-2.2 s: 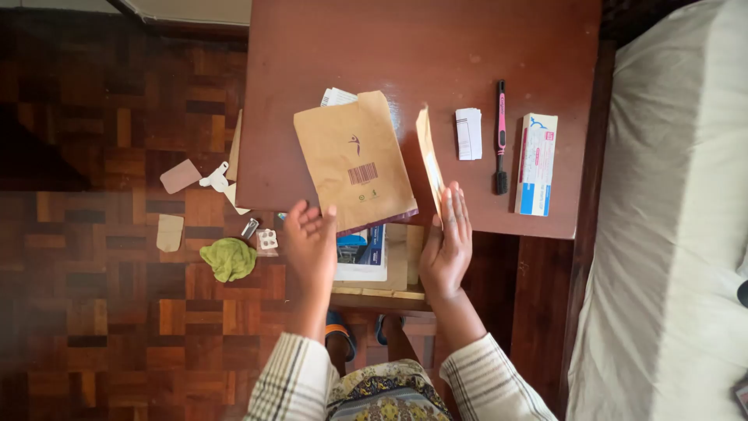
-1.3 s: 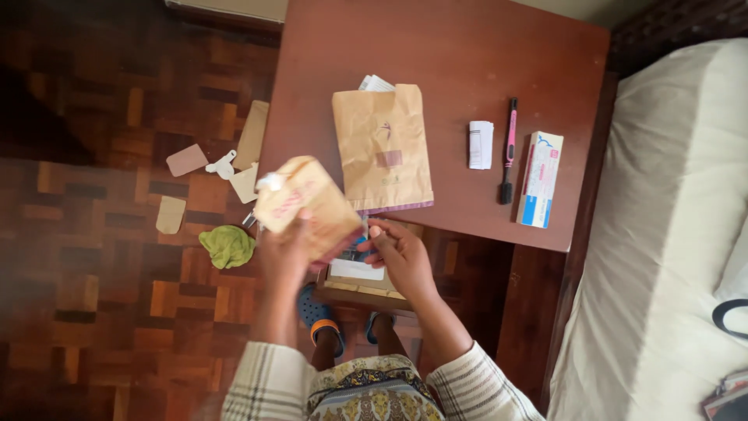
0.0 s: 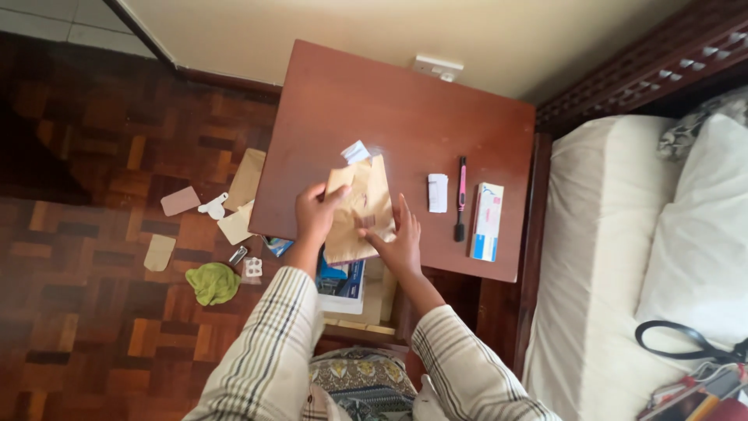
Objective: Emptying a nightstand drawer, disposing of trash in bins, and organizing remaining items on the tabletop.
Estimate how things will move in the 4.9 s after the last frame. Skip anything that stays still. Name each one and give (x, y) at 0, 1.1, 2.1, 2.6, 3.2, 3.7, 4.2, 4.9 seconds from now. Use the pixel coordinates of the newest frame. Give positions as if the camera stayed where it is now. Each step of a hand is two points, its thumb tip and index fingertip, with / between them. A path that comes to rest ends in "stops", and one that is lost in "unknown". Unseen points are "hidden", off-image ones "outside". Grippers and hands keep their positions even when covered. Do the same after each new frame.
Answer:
large brown paper bag: (359, 210) outside hidden hidden hidden hidden outside outside
white printed paper slips: (355, 152) outside hidden hidden hidden hidden hidden hidden
left hand: (346, 190)/(340, 191) outside outside outside outside outside outside outside
right hand: (361, 236)/(404, 196) outside outside outside outside outside outside outside

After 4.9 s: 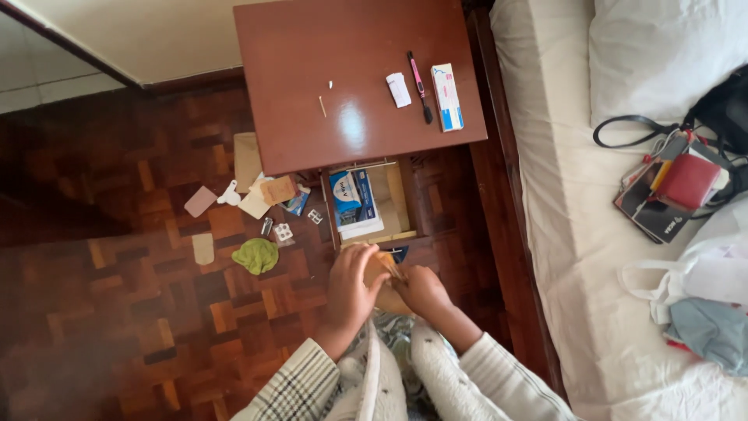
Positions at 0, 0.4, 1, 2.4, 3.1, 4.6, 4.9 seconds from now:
large brown paper bag: (386, 281) (374, 213) (374, 203) hidden (352, 205) stops
folded white receipt: (399, 90) (399, 90) (399, 90) (410, 83) (399, 187) (365, 211) (362, 216)
pink and black toothbrush: (418, 87) (418, 87) (418, 87) (418, 87) (418, 87) (432, 92) (413, 170)
white and blue medicine box: (446, 97) (446, 97) (446, 97) (459, 97) (408, 210) (383, 201) (383, 201)
left hand: (385, 276)/(379, 250) (370, 247)/(363, 228) (347, 270)/(344, 262) (416, 102)/(410, 73) (401, 199)/(398, 173) (360, 208)/(371, 194) (366, 214)/(368, 202)
right hand: (389, 284)/(388, 275) (381, 224)/(380, 222) (368, 216)/(366, 212) (457, 125)/(480, 110) (410, 230)/(418, 223) (433, 106)/(439, 107) (422, 194)/(421, 192)

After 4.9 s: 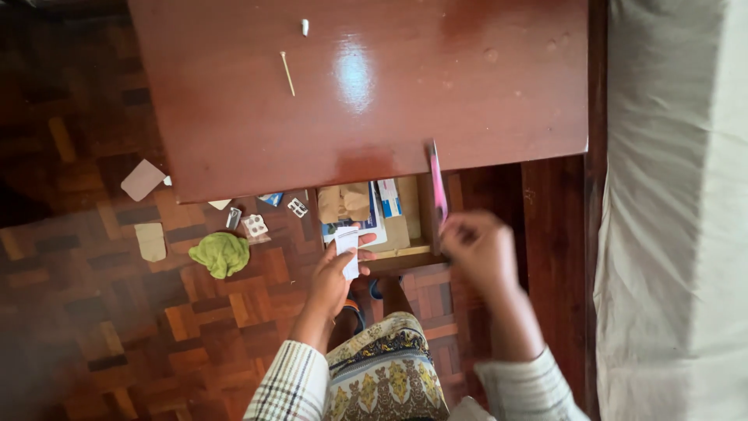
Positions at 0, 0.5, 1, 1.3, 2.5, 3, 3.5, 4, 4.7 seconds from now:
folded white receipt: (347, 251) (344, 255) (327, 255) (316, 249) (289, 263) (305, 265) (333, 278) (321, 276) (288, 226)
pink and black toothbrush: (439, 199) (406, 213) hidden hidden hidden (394, 207) stops
left hand: (352, 251)/(358, 226) (348, 248)/(357, 233) (336, 252)/(338, 233) (313, 235)/(322, 236) (282, 260)/(289, 256) (309, 265)/(315, 262) (334, 270)/(343, 261) (309, 272)/(317, 259) (265, 305)/(262, 300)
right hand: (448, 232)/(447, 227) (407, 233)/(416, 231) (391, 243)/(394, 231) (318, 181)/(313, 168) (266, 73)/(278, 74) (368, 250)/(358, 252) (400, 240)/(408, 235) (323, 278)/(316, 286) (281, 249)/(297, 236)

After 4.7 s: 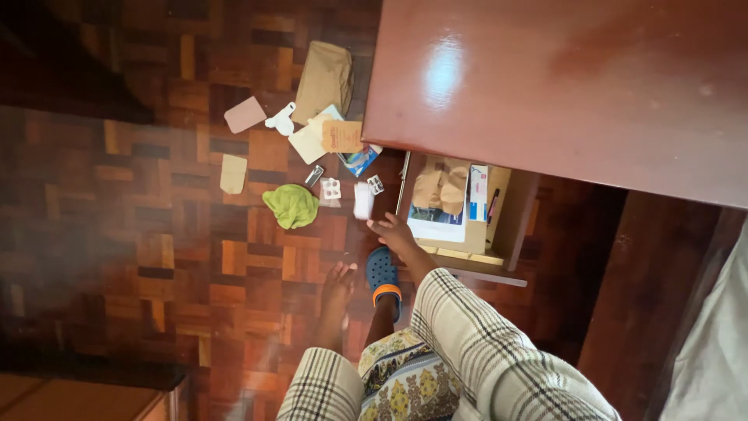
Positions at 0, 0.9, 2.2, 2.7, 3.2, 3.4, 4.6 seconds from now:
folded white receipt: (363, 201) (347, 194) (347, 194) (347, 194) (347, 194) (347, 194) hidden
wooden nightstand drawer: (463, 218) (471, 214) hidden (476, 165) stops
left hand: (352, 267)/(342, 262) (388, 261)/(381, 253) (364, 266)/(361, 257) (356, 254)/(355, 245) (282, 248)/(283, 238) (252, 236)/(253, 230) (283, 197)/(285, 193)
right hand: (371, 220)/(384, 213) (451, 262)/(453, 256) (435, 197)/(432, 188) (392, 278)/(386, 271) (349, 238)/(344, 226) (311, 226)/(305, 209) (317, 198)/(340, 181)

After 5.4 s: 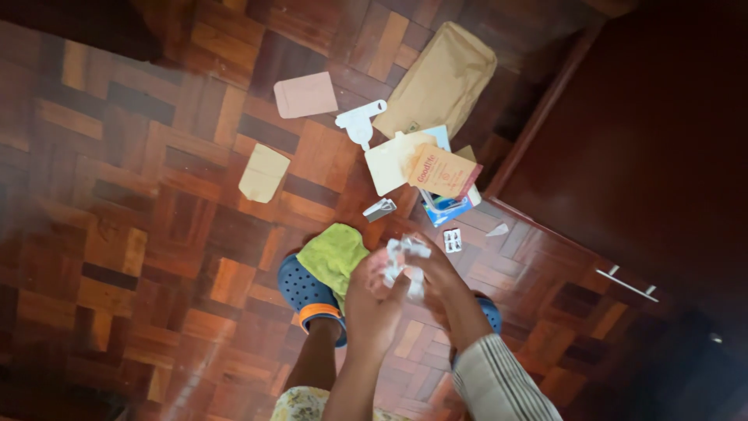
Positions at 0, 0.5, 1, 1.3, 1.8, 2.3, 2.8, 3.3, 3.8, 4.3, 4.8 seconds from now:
folded white receipt: (414, 278) (423, 328) (440, 320) (425, 314) (424, 313) (429, 287) (413, 287) (394, 286) (374, 286) (342, 288) (286, 285)
blister pack in clear plastic bag: (400, 255) (417, 340) (435, 327) (431, 324) (432, 319) (437, 292) (402, 276) (391, 280) (380, 285) (350, 289) (306, 287)
small silver blister pack: (452, 240) (452, 240) (452, 240) (452, 240) (449, 237) (457, 295) (392, 248) (367, 259) (343, 270) (319, 280) (263, 282)
narrow silver foil strip: (379, 209) (379, 209) (379, 209) (379, 209) (379, 209) (379, 209) (379, 209) (379, 209) (379, 209) (379, 209) (355, 194)
left hand: (404, 271)/(386, 250) (426, 285)/(438, 283) (433, 288)/(439, 278) (414, 285)/(420, 271) (418, 293)/(412, 269) (440, 290)/(445, 260) (382, 257)/(402, 231) (359, 243)/(382, 231) (358, 243)/(376, 243) (308, 249)/(308, 247) (246, 251)/(244, 248)
right hand: (404, 259)/(402, 238) (428, 306)/(422, 261) (486, 238)/(493, 216) (492, 231)/(503, 228) (445, 244)/(465, 227) (466, 295)/(463, 294) (410, 277)/(411, 268) (374, 260)/(370, 236) (371, 254)/(397, 207) (384, 207)/(391, 215) (351, 197)/(361, 188)

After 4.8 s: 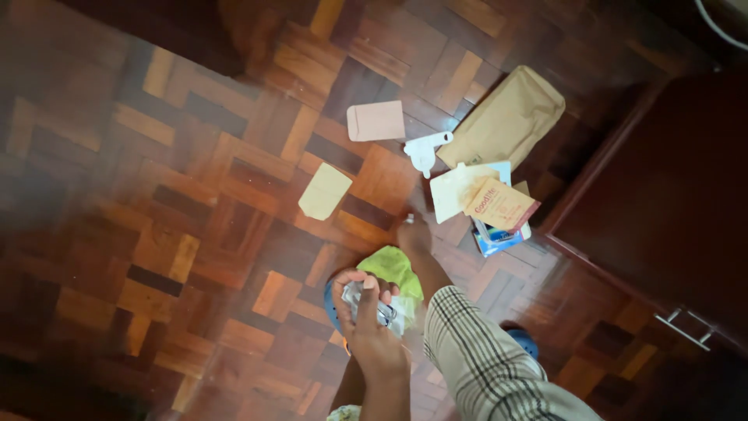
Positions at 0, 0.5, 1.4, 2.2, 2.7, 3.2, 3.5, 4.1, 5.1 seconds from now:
folded white receipt: (400, 316) (327, 315) (312, 293) (332, 287) (379, 288) hidden hidden hidden hidden
blister pack in clear plastic bag: (386, 313) (314, 315) (301, 291) (321, 283) (367, 283) (396, 281) (413, 264) hidden hidden
small silver blister pack: (381, 312) (186, 315) (109, 243) (199, 214) (314, 200) (446, 209) (678, 148) hidden hidden
small tan envelope: (324, 192) (332, 199) (329, 217) hidden hidden hidden hidden hidden (495, 320)
small pink envelope: (375, 120) (375, 120) (375, 120) (354, 170) (403, 148) (423, 172) (519, 259) (567, 262) (467, 248)
white plastic hanger tag: (425, 152) (425, 152) (425, 152) (425, 152) (431, 137) (412, 166) (445, 255) (482, 333) (476, 319)
left hand: (369, 281)/(363, 277) (288, 291)/(278, 285) (267, 266)/(266, 263) (293, 257)/(288, 253) (349, 256)/(343, 247) (377, 245)/(367, 238) (445, 244)/(412, 231) (484, 279)/(487, 243) (473, 267)/(468, 263)
right hand: (407, 222)/(415, 213) (337, 198)/(337, 194) (330, 220)/(338, 214) (364, 178)/(361, 163) (406, 152)/(412, 144) (409, 172)/(419, 171) (457, 263)/(469, 257) (531, 254)/(525, 220) (507, 211)/(511, 194)

